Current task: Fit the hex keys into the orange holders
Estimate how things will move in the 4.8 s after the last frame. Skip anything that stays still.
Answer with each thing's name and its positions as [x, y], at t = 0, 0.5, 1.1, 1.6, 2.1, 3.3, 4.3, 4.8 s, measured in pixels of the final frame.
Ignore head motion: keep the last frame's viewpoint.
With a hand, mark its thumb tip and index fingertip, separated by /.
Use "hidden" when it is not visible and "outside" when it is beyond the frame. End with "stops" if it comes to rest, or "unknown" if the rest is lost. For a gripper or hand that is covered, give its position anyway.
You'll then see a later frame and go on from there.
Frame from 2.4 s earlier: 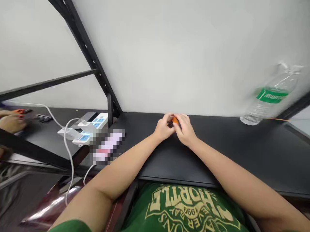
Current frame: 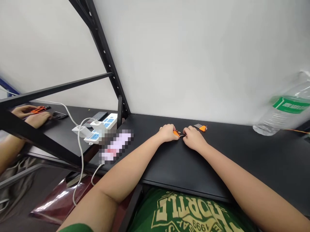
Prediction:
orange hex key holder: [176, 134] [179, 134] [179, 132] [176, 132] [175, 133] [183, 131] stops
large silver hex key: [183, 136] [191, 134] [191, 141] stops
silver hex key: hidden hidden [184, 131] [189, 134] [186, 137] [186, 140] stops
left hand: [179, 138]/[176, 132] [179, 138]/[180, 132] [181, 136]/[180, 132] [178, 136]/[178, 128] [175, 138]/[175, 131] [182, 135]/[185, 127] [184, 134]/[186, 125] [185, 136]/[188, 128]
right hand: [187, 136]/[184, 136] [190, 134]/[189, 135] [189, 131]/[186, 132] [195, 136]/[193, 134] [194, 140]/[191, 140] [189, 134]/[189, 132] [187, 131]/[188, 131] [188, 130]/[188, 134]

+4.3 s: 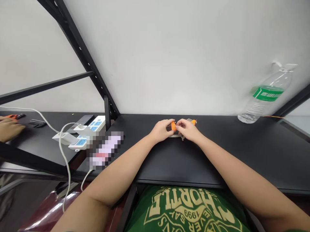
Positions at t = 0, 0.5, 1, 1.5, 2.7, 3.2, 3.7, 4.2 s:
silver hex key: hidden hidden [178, 125] [177, 130] [175, 136] hidden hidden hidden
right hand: [176, 127]/[177, 127] [177, 126]/[178, 130] [180, 126]/[178, 127] [187, 131]/[183, 134] [180, 138]/[180, 138] [178, 126]/[178, 127] [178, 127]/[179, 127] [185, 130]/[184, 129]

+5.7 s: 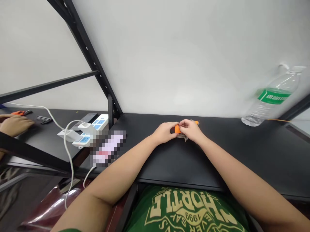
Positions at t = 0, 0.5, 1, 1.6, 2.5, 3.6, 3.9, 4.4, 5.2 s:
small silver hex key: hidden hidden hidden [182, 125] [181, 134] hidden hidden hidden hidden
right hand: [181, 129]/[179, 127] [189, 133]/[187, 132] [184, 129]/[182, 130] [185, 127]/[183, 126] [187, 136]/[186, 136] [192, 133]/[189, 137] [193, 132]/[191, 134] [193, 134]/[192, 136] [195, 133]/[193, 133]

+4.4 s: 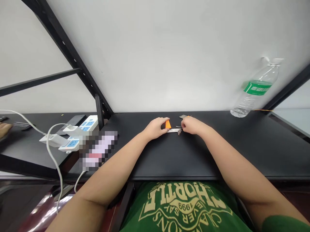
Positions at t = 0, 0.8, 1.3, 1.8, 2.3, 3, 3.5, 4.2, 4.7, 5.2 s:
orange hex key holder: [168, 125] [168, 124] [168, 124] [167, 124] [168, 124] [168, 125] [168, 124] [163, 120] stops
large silver hex key: [173, 132] [173, 132] [173, 132] [173, 132] [173, 132] [173, 132] [173, 132] [170, 131] [170, 121] [172, 120]
left hand: [168, 129]/[170, 119] [169, 129]/[170, 119] [169, 129]/[170, 119] [169, 129]/[170, 119] [169, 129]/[170, 120] [169, 130]/[170, 120] [169, 130]/[170, 120] [165, 125]/[166, 115] stops
right hand: [185, 129]/[184, 131] [186, 128]/[185, 128] [185, 128]/[183, 130] [186, 127]/[182, 128] [188, 129]/[185, 130] [187, 127]/[184, 129] [181, 129]/[178, 132] [177, 130]/[174, 130] [178, 122]/[173, 123] [180, 120]/[176, 121]

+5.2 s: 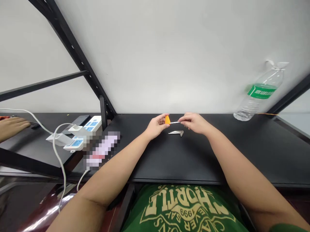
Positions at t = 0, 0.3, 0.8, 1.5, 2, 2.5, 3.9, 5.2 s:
orange hex key holder: [167, 120] [168, 120] [170, 126] [164, 121] [165, 122] [166, 122] [165, 123] [166, 125]
silver hex key: hidden hidden hidden [173, 131] [172, 124] [173, 123] hidden hidden
left hand: [171, 126]/[169, 115] [171, 126]/[169, 114] [172, 133]/[176, 123] [165, 127]/[167, 117] [167, 127]/[168, 118] [169, 128]/[169, 119] [165, 127]/[169, 118] [167, 130]/[170, 121]
right hand: [182, 122]/[178, 124] [183, 122]/[179, 123] [174, 131]/[174, 127] [181, 135]/[181, 137] [180, 124]/[177, 126] [179, 123]/[177, 126] [178, 130]/[176, 131] [177, 126]/[173, 129]

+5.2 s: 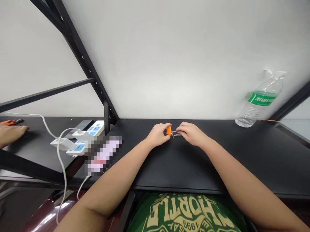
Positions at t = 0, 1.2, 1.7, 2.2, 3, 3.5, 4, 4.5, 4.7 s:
right hand: [180, 132]/[175, 134] [182, 134]/[179, 135] [183, 136]/[182, 136] [181, 131]/[179, 134] [183, 134]/[181, 136] [183, 134]/[182, 136] [183, 135]/[182, 137] [184, 141]/[183, 141] [184, 139]/[184, 139]

